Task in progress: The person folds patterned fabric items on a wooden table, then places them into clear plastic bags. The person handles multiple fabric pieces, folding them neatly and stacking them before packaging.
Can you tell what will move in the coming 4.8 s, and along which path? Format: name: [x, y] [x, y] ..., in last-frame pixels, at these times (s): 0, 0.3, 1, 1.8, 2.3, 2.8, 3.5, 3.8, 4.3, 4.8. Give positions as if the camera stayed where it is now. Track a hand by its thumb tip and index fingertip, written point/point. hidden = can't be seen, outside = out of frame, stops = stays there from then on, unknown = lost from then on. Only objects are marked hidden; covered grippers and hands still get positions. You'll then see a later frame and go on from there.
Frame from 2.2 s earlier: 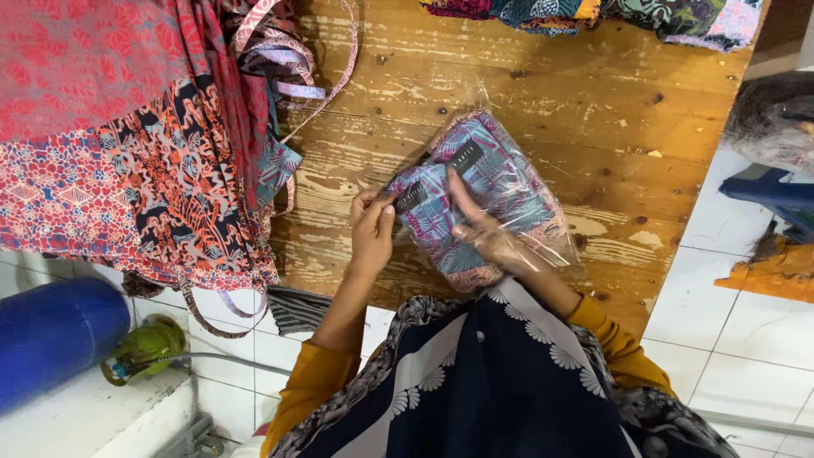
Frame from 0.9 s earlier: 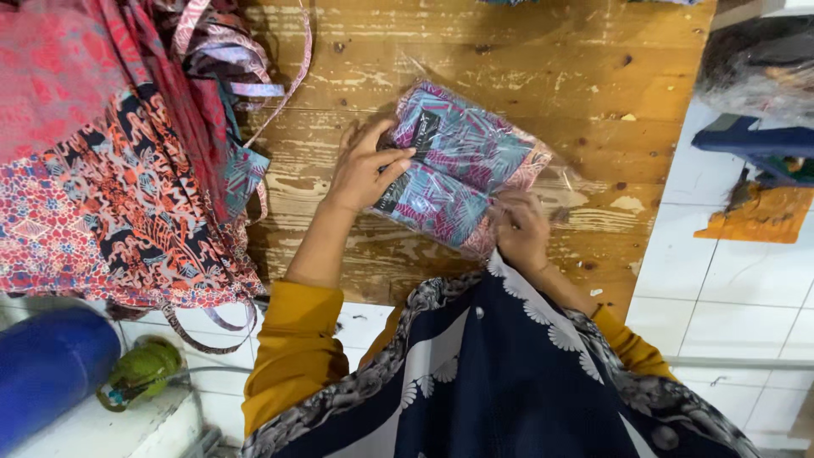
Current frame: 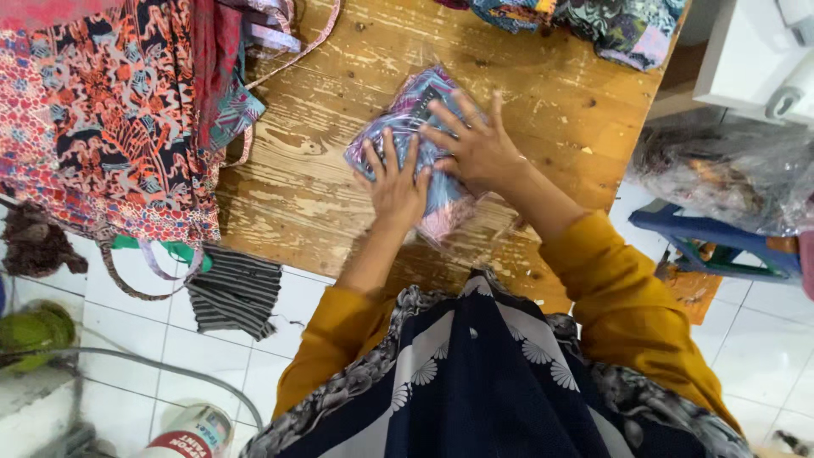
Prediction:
clear plastic bag: [426, 159] [426, 160] [421, 156] [421, 155] [429, 148] [431, 141] [419, 152] [425, 157] [432, 161] [445, 169]
folded blue and pink patterned fabric: [401, 176] [401, 167] [388, 153] [379, 144] [388, 138] [392, 131] [381, 142] [387, 150] [392, 150] [408, 164]
folded blue and pink patterned fabric: [445, 121] [459, 133] [453, 120] [447, 114] [457, 111] [468, 109] [449, 111] [457, 120] [458, 123] [469, 135]
left hand: [431, 170]/[416, 135] [428, 165]/[428, 130] [393, 230]/[365, 210] [392, 246]/[391, 237] [389, 247]/[394, 237] [398, 240]/[407, 241] [390, 254]/[396, 250] [393, 270]/[388, 257] [408, 275]/[413, 258] [416, 280]/[415, 275]
right hand: [435, 170]/[424, 130] [447, 158]/[443, 131] [494, 164]/[503, 124] [443, 258]/[430, 251] [403, 263]/[400, 258] [413, 253]/[409, 247] outside [724, 252]/[728, 236] [536, 257]/[523, 230] [539, 244]/[536, 236]

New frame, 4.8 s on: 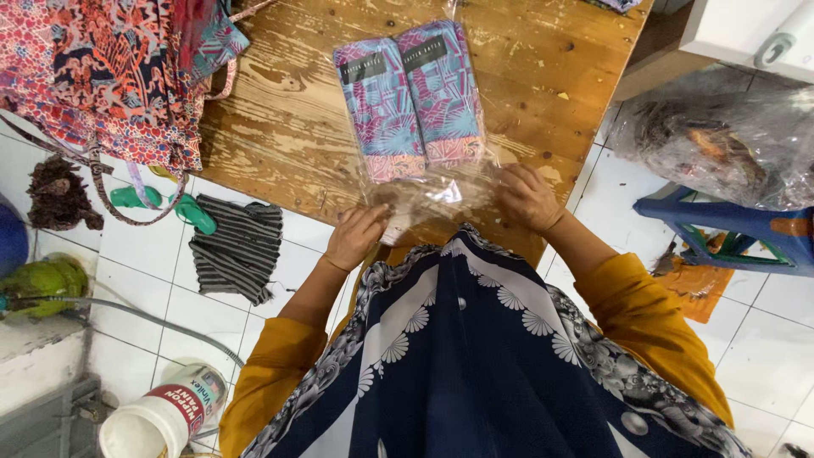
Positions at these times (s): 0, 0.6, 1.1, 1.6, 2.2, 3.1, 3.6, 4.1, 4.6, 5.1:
clear plastic bag: [413, 117] [416, 138] [409, 136] [416, 133] [410, 131] [354, 103] [255, 11] outside outside outside
folded blue and pink patterned fabric: [379, 109] [384, 140] [380, 143] [388, 142] [384, 142] [370, 145] [297, 75] outside outside hidden
folded blue and pink patterned fabric: [440, 93] [446, 128] [442, 133] [451, 138] [444, 135] [350, 55] outside outside outside hidden
left hand: [383, 227]/[383, 222] [368, 210]/[371, 212] [360, 191]/[358, 192] [354, 188]/[348, 178] [369, 179]/[353, 163] [275, 134]/[322, 124] [212, 42]/[247, 41] outside outside outside
right hand: [501, 197]/[496, 186] [493, 180]/[492, 178] [487, 162]/[496, 158] [483, 180]/[486, 181] [435, 203]/[438, 163] [434, 84]/[414, 93] outside [407, 113]/[419, 88] [405, 135]/[416, 107] [408, 131]/[419, 102]

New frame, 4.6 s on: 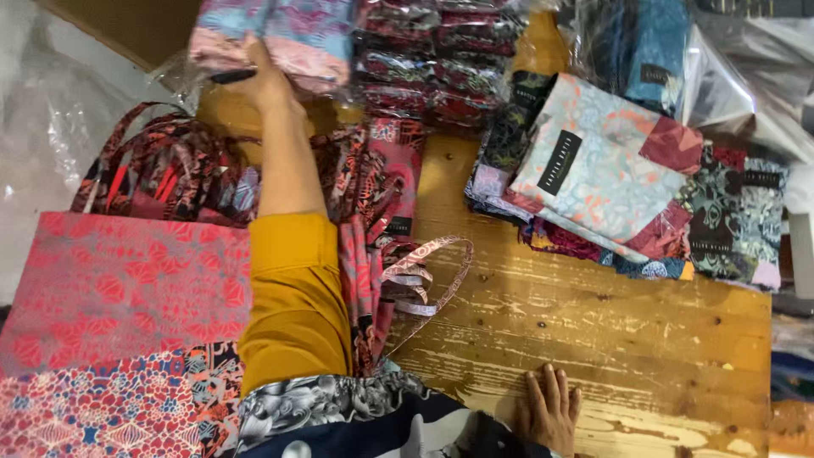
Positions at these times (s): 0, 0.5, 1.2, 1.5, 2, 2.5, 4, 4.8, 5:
clear plastic bag: [273, 32] [270, 53] hidden hidden hidden hidden hidden hidden hidden
red patchwork tote bag: [178, 346] [178, 346] [208, 359] [225, 336] [227, 370] [321, 413] [583, 457] [544, 391] [565, 419]
left hand: [255, 34]/[227, 77] [331, 177]/[331, 131] outside [176, 429]/[168, 433] [122, 441]/[106, 449] outside [435, 295]/[436, 278] [452, 347]/[438, 315] [454, 410]/[435, 376]
right hand: [520, 395]/[529, 367] [524, 393]/[536, 367] [336, 398]/[339, 371] [349, 414]/[355, 379] outside outside [760, 331]/[759, 321] [596, 376]/[602, 342] [611, 427]/[615, 391]

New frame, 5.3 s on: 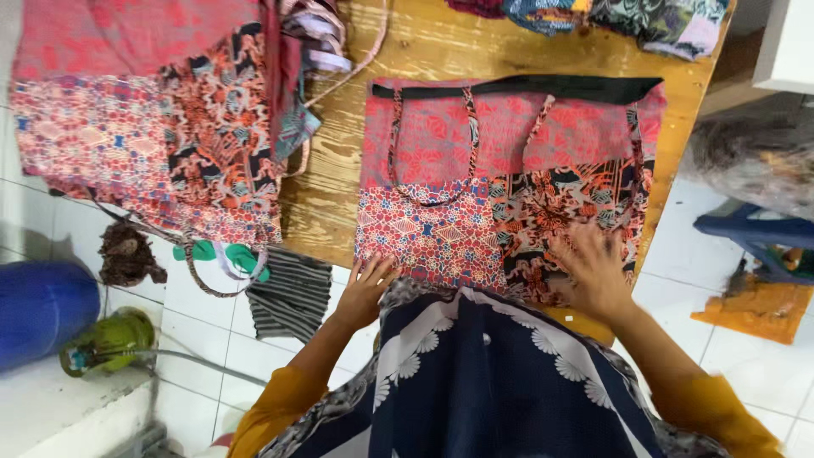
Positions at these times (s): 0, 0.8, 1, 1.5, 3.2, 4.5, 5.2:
red patchwork tote bag: [502, 184] [484, 188] [492, 224] [506, 198] [505, 239] stops
left hand: [382, 294]/[396, 266] [348, 252]/[352, 243] [337, 223]/[338, 216] [367, 147]/[365, 142] [252, 60]/[253, 53] outside outside
right hand: [551, 279]/[555, 239] [602, 265]/[596, 251] [604, 256]/[612, 238] [627, 162]/[632, 160] [645, 214]/[644, 209] [633, 202]/[638, 206] [640, 200]/[642, 196]

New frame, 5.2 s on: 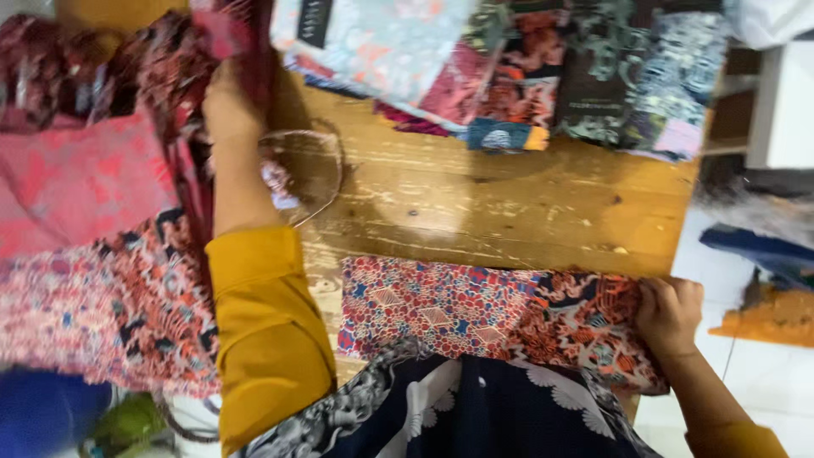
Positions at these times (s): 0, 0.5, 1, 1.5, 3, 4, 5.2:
red patchwork tote bag: [502, 318] [506, 317] [500, 313] [510, 310] [519, 318] [510, 304] [447, 310]
left hand: [252, 84]/[242, 60] [265, 121]/[261, 101] [278, 112]/[273, 87] [375, 268]/[368, 250] [431, 304]/[427, 272] [380, 300]/[372, 283] [352, 376]/[337, 355]
right hand: [647, 285]/[649, 284] [641, 279]/[643, 275] [636, 275]/[640, 272] [663, 278]/[665, 279] [600, 312]/[622, 283] [659, 286]/[658, 260] [551, 198]/[545, 185]

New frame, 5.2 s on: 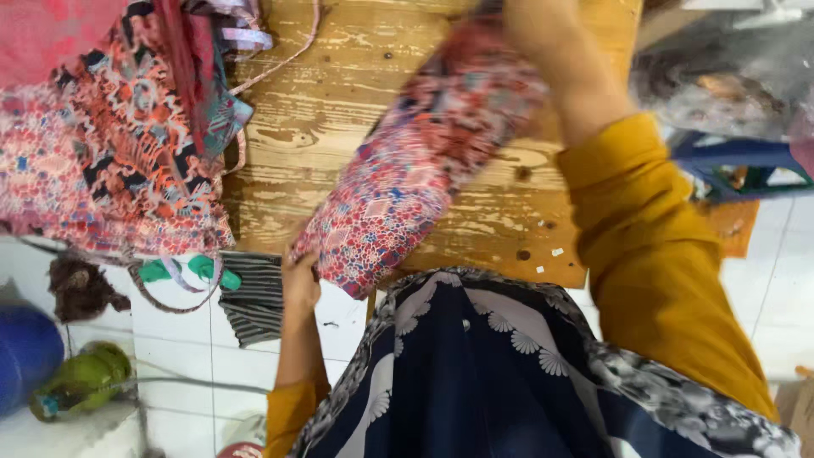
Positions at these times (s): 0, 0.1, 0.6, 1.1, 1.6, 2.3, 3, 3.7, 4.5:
red patchwork tote bag: [420, 159] [378, 144] [385, 125] [374, 130] [380, 114] [387, 116] [381, 124] [383, 134] [387, 168]
left hand: [321, 247]/[305, 228] [312, 258]/[305, 249] [343, 257]/[347, 260] [332, 236]/[328, 226] [351, 214]/[348, 205] [352, 196]/[343, 180] [351, 191]/[344, 188] [370, 190]/[385, 150] [370, 218]/[391, 144]
right hand: [516, 23]/[511, 15] [439, 60]/[430, 14] [375, 215]/[356, 185] [418, 257]/[395, 232] [412, 189]/[416, 170] [426, 223]/[414, 191] [425, 174]/[438, 143] [426, 179]/[422, 151] [411, 111]/[408, 108]

